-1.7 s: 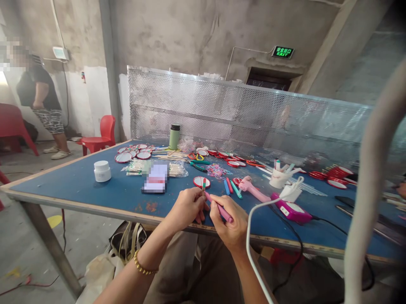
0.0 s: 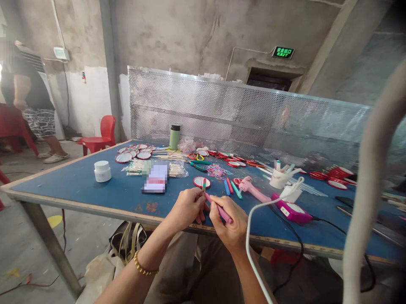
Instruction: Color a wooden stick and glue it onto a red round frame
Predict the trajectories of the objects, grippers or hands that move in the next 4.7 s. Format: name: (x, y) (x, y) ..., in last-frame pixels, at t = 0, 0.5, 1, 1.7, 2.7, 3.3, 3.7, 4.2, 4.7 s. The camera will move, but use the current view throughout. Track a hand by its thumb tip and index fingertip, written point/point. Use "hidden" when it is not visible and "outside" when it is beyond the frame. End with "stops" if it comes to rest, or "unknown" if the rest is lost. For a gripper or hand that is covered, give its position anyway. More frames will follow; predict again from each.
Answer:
left hand: (205, 199)/(207, 207) (206, 198)/(207, 207) (205, 199)/(206, 207) (207, 198)/(206, 206) (206, 194)/(202, 197) (205, 199)/(204, 206) stops

